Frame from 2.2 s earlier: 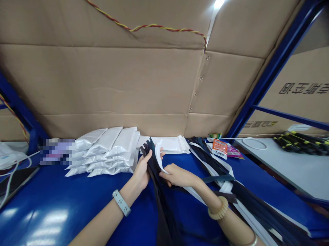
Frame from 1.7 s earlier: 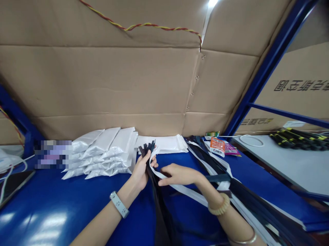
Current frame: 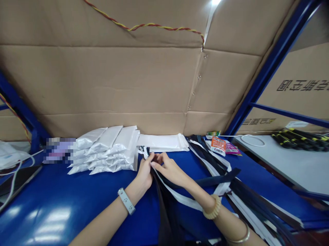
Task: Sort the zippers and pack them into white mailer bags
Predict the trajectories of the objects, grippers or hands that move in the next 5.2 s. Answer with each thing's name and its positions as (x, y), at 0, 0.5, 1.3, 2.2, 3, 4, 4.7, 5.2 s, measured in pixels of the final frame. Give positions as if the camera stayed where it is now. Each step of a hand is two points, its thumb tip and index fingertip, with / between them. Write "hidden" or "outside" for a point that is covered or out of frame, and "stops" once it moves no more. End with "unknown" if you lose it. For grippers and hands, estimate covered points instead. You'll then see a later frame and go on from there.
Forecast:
bunch of dark zippers: (164, 202) (177, 167) (180, 158) (185, 156) stops
white zipper: (182, 200) (170, 159) (177, 160) (187, 155) (189, 153) (193, 154) (156, 169) (128, 195)
dark teal zipper: (172, 167) (162, 155) hidden hidden hidden hidden hidden hidden
left hand: (156, 152)/(157, 154) (130, 131)/(136, 135) (151, 152)/(149, 146) (142, 162)/(146, 161) (154, 156)/(156, 157) (149, 152)/(150, 153) (98, 169)/(99, 168) (165, 175)/(165, 176)
right hand: (153, 166)/(157, 162) (189, 185)/(183, 180) (207, 162)/(203, 154) (166, 161)/(164, 158) (158, 157)/(159, 162) (167, 155)/(168, 160) (208, 168)/(215, 174) (170, 172)/(176, 179)

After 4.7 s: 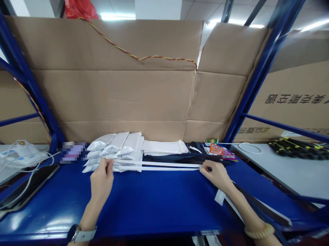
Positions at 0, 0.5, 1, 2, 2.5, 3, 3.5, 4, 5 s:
white zipper: (159, 167) (136, 187) (137, 180) (136, 180) (137, 182) (138, 181) (138, 179) (152, 169) (158, 176)
left hand: (113, 164)/(113, 163) (166, 172)/(167, 173) (169, 166)/(168, 166) (172, 172)/(173, 174) (171, 172)/(173, 174) (171, 171)/(172, 173) (167, 168)/(169, 171) (160, 175)/(162, 178) (110, 172)/(107, 178)
right hand: (204, 168)/(209, 173) (171, 170)/(176, 175) (174, 164)/(176, 170) (174, 172)/(175, 179) (174, 172)/(178, 177) (173, 173)/(174, 180) (173, 173)/(176, 181) (177, 183)/(182, 190) (209, 181)/(211, 187)

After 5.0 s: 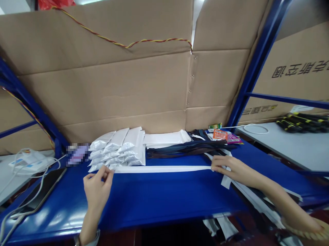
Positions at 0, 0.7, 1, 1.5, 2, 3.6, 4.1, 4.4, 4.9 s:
dark brown zipper: (185, 152) (185, 152) (187, 152) (190, 154) (187, 153) (145, 146) (153, 149) stops
left hand: (113, 170)/(110, 176) (136, 165)/(136, 167) (151, 159)/(150, 157) (153, 159)/(151, 156) (155, 156)/(156, 160) unknown
right hand: (213, 167)/(216, 174) (179, 154)/(176, 154) (166, 159)/(164, 158) (168, 159)/(167, 159) (159, 159)/(159, 163) (184, 141)/(185, 144) (165, 149)/(170, 154) (161, 158)/(168, 158) (162, 156)/(167, 155)

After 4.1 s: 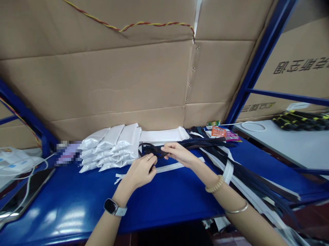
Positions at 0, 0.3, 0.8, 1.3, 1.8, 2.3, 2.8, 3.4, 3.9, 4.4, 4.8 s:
dark brown zipper: (149, 149) (147, 148) (148, 149) (147, 148) (174, 148) (172, 161) (165, 169) stops
left hand: (155, 165)/(156, 166) (153, 158)/(154, 161) (156, 159)/(157, 162) (156, 159)/(155, 160) (141, 159)/(140, 160) (119, 172)/(119, 173) (134, 166)/(133, 167) (149, 156)/(151, 160) (152, 153)/(153, 157) (142, 145)/(145, 154) (146, 147)/(146, 156)
right hand: (163, 149)/(168, 154) (158, 159)/(166, 158) (159, 157)/(165, 156) (162, 153)/(165, 148) (205, 137)/(211, 134) (220, 148)/(225, 145) (189, 148)/(189, 148) (163, 151)/(161, 151) (165, 145)/(164, 146) (159, 152)/(157, 152) (156, 156)/(157, 155)

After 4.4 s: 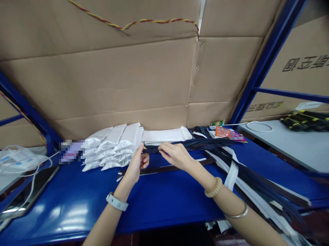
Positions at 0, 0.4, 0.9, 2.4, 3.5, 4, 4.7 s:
black zipper: (189, 147) (189, 147) (187, 149) (147, 163) (139, 191) (138, 192) (167, 162)
left hand: (144, 144)/(147, 153) (148, 147)/(148, 156) (154, 153)/(152, 153) unknown
right hand: (162, 152)/(160, 152) (158, 156)/(159, 155) (153, 159)/(152, 164) (213, 158)/(217, 163) (172, 175)/(185, 181) (175, 173)/(186, 176) (220, 152)/(227, 157)

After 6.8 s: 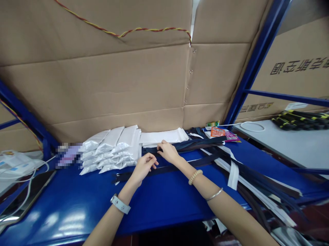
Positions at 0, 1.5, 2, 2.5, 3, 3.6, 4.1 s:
dark teal zipper: (185, 146) (187, 149) (188, 149) (188, 147) (155, 141) (158, 147) (162, 174)
left hand: (156, 158)/(156, 161) (151, 155)/(152, 160) (153, 157)/(153, 161) (149, 155)/(148, 162) unknown
right hand: (159, 152)/(158, 150) (155, 159)/(156, 165) (155, 158)/(159, 162) (159, 153)/(162, 158) (175, 139)/(179, 145) (174, 145)/(178, 151) (157, 150)/(166, 159)

